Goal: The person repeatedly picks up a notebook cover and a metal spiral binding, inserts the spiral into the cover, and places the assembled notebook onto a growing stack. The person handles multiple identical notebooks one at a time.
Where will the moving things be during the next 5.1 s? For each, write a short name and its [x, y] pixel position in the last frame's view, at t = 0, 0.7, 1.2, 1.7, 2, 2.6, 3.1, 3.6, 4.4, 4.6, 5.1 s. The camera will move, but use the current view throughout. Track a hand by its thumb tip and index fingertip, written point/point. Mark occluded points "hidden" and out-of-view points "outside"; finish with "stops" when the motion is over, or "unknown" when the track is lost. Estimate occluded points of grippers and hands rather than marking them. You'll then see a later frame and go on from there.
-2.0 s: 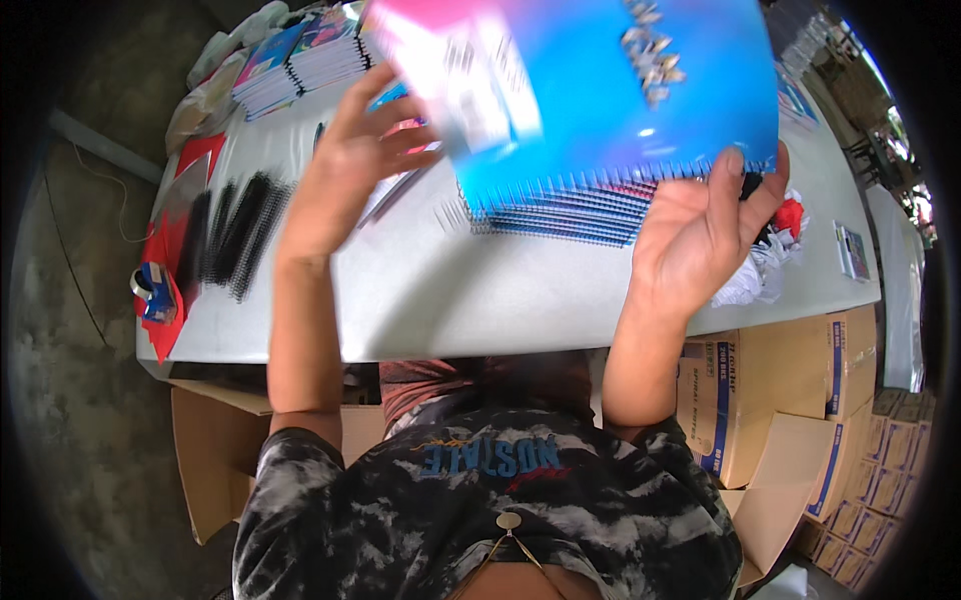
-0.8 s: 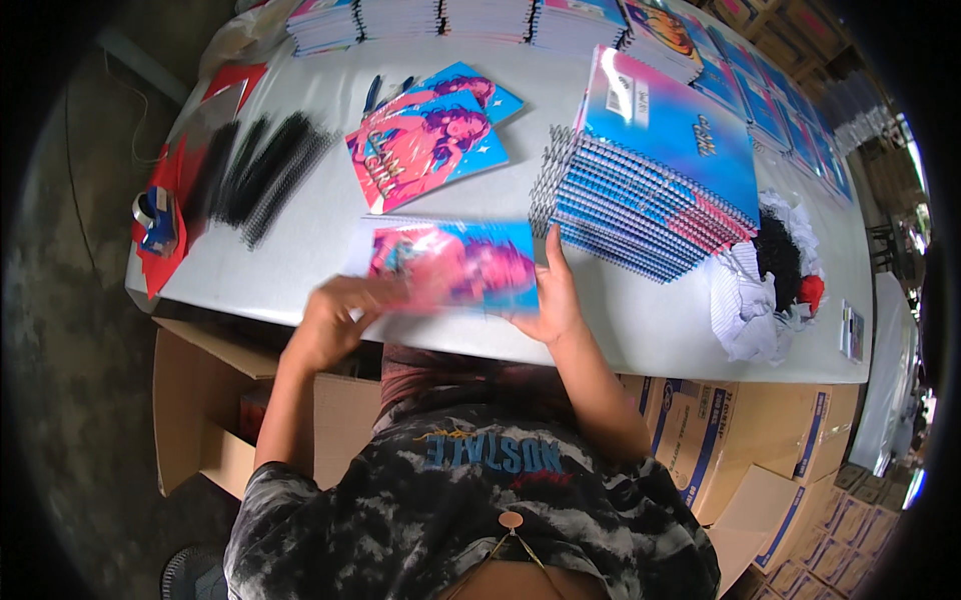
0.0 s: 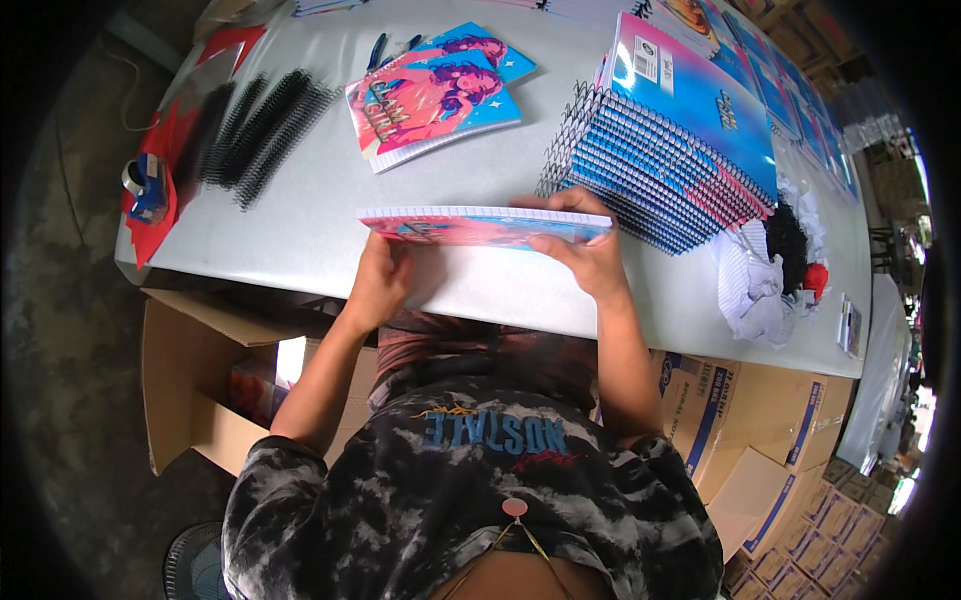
blue and pink Glam Girl notebook: [483, 229] [481, 218] [492, 196] [494, 197] [493, 201] [492, 200] [482, 211] [477, 229] [461, 253] [474, 258] [461, 286]
black metal spiral coil: hidden [315, 140] [349, 168] [349, 172] [317, 220] [340, 144] [355, 154] [354, 163] [359, 197] [379, 198] [348, 231]
left hand: [405, 251]/[402, 217] [329, 133]/[314, 136] [346, 143]/[373, 160] [373, 135]/[378, 173] [376, 123]/[354, 170] [380, 155]/[374, 144] [380, 168]/[384, 136] [420, 220]/[399, 137] [436, 281]/[387, 177] [458, 326]/[447, 255] [429, 225]/[406, 250]
right hand: [533, 237]/[538, 207] [535, 236]/[528, 207] [545, 211]/[545, 181] [547, 213]/[547, 186] [544, 221]/[538, 197] [541, 224]/[536, 203] [534, 235]/[523, 207] [528, 246]/[513, 219] [504, 266]/[496, 236] [511, 275]/[502, 240] [489, 300]/[476, 266]

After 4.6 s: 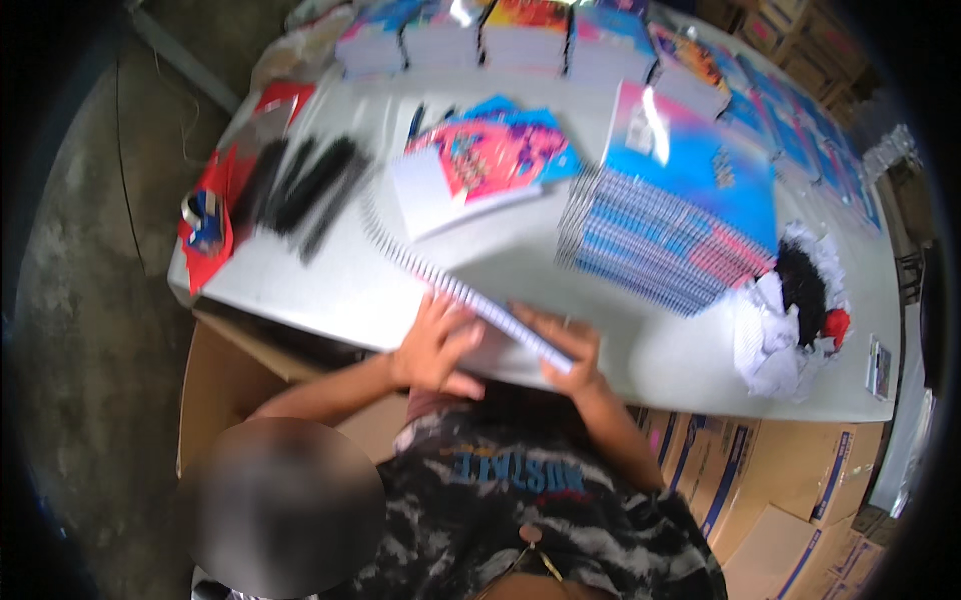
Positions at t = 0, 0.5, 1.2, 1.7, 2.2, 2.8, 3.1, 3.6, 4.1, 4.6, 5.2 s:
blue and pink Glam Girl notebook: [495, 319] [489, 344] [481, 334] [482, 321] [471, 336] [478, 343] [471, 382] [484, 374] [731, 150] [696, 162] [698, 159]
blue and pink Glam Girl notebook: [483, 168] [483, 168] [483, 168] [483, 168] [483, 168] [483, 168] [483, 168] [483, 168] [483, 168] [483, 168] [455, 165]
black metal spiral coil: [413, 262] [383, 290] [370, 285] [399, 279] [401, 293] [468, 307] [513, 335] [536, 330] [765, 77] [708, 111] hidden
left hand: [478, 380]/[468, 316] [452, 289]/[431, 310] [463, 292]/[406, 203] [499, 402]/[492, 337] [508, 373]/[470, 278] [497, 388]/[457, 308] [428, 328]/[434, 311] [460, 320]/[462, 304] [648, 87]/[612, 56] [602, 112]/[601, 148] [424, 220]/[421, 199]
right hand: [527, 336]/[516, 305] [504, 357]/[492, 327] [514, 343]/[493, 320] [511, 337]/[493, 307] [500, 355]/[481, 317] [463, 398]/[462, 301] [467, 322]/[469, 313] [494, 331]/[509, 312] [833, 254]/[813, 215] [775, 231]/[770, 209] [711, 290]/[738, 257]

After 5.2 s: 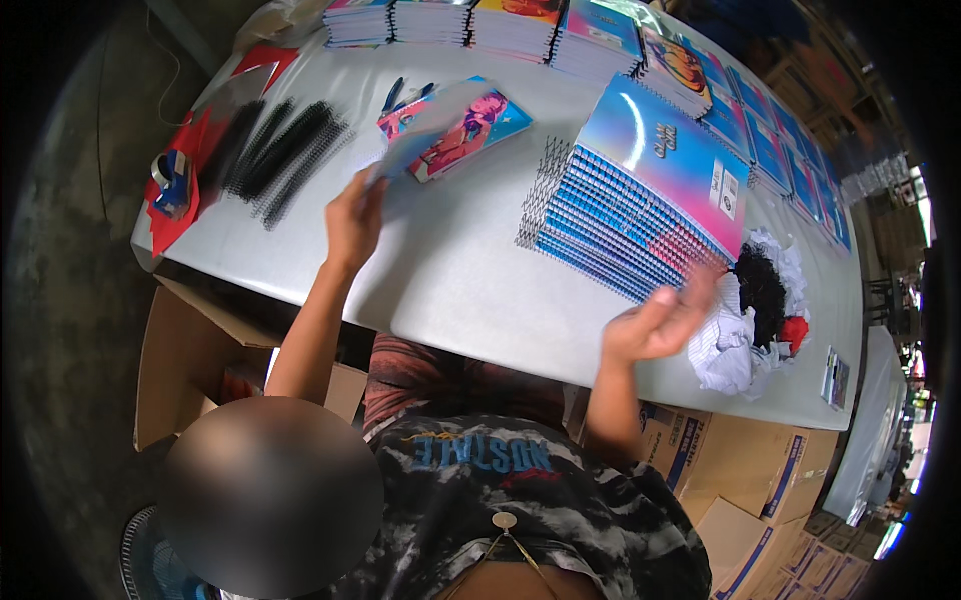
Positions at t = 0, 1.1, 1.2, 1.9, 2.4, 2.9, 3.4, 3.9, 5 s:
blue and pink Glam Girl notebook: [420, 142] [469, 268] [469, 276] [468, 282] [476, 255] [476, 256] [474, 259] [456, 277] [444, 299]
black metal spiral coil: hidden hidden hidden [304, 169] [316, 178] [356, 222] [350, 209] [360, 218] [334, 228]
black metal spiral coil: hidden hidden hidden hidden [361, 190] [384, 220] stops
left hand: [385, 195]/[384, 174] [407, 275]/[402, 247] [409, 279]/[405, 252] [315, 165]/[300, 158] [329, 188]/[337, 179] [375, 203]/[377, 227] [383, 219]/[380, 201] [411, 282]/[382, 196] [383, 283]/[362, 238]
right hand: [666, 279]/[695, 251] [523, 281]/[535, 257] [514, 291]/[524, 267] [514, 297]/[509, 272] [525, 272]/[523, 245] [525, 277]/[521, 252] [519, 284]/[514, 262] [509, 299]/[492, 277] [493, 312]/[486, 290]

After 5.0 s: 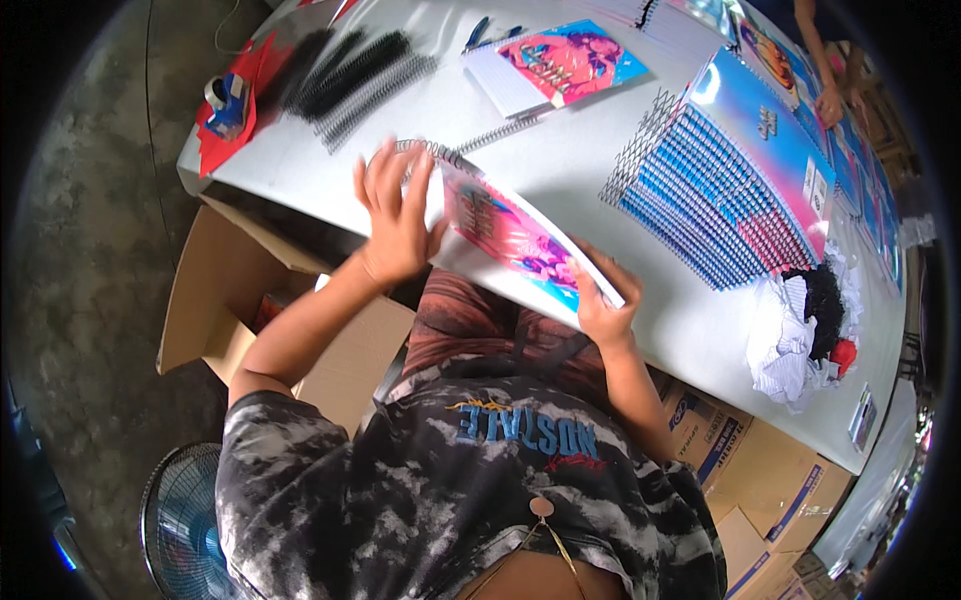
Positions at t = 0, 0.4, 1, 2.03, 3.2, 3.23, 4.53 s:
blue and pink Glam Girl notebook: [522, 240] [518, 237] [516, 239] [508, 256] [501, 266] [504, 261] [498, 227]
black metal spiral coil: [413, 147] [414, 157] [408, 168] [370, 161] [374, 176] [401, 173] [454, 178]
left hand: [459, 214]/[444, 160] [443, 172]/[456, 151] [439, 181]/[444, 164] [487, 274]/[444, 166] [487, 287]/[447, 163] [494, 295]/[458, 175] [519, 369]/[537, 285]
right hand: [574, 263]/[572, 237] [570, 260]/[567, 236] [565, 266]/[556, 238] [542, 272]/[533, 243] [530, 269]/[520, 237] [528, 271]/[517, 239] [517, 263]/[524, 221]

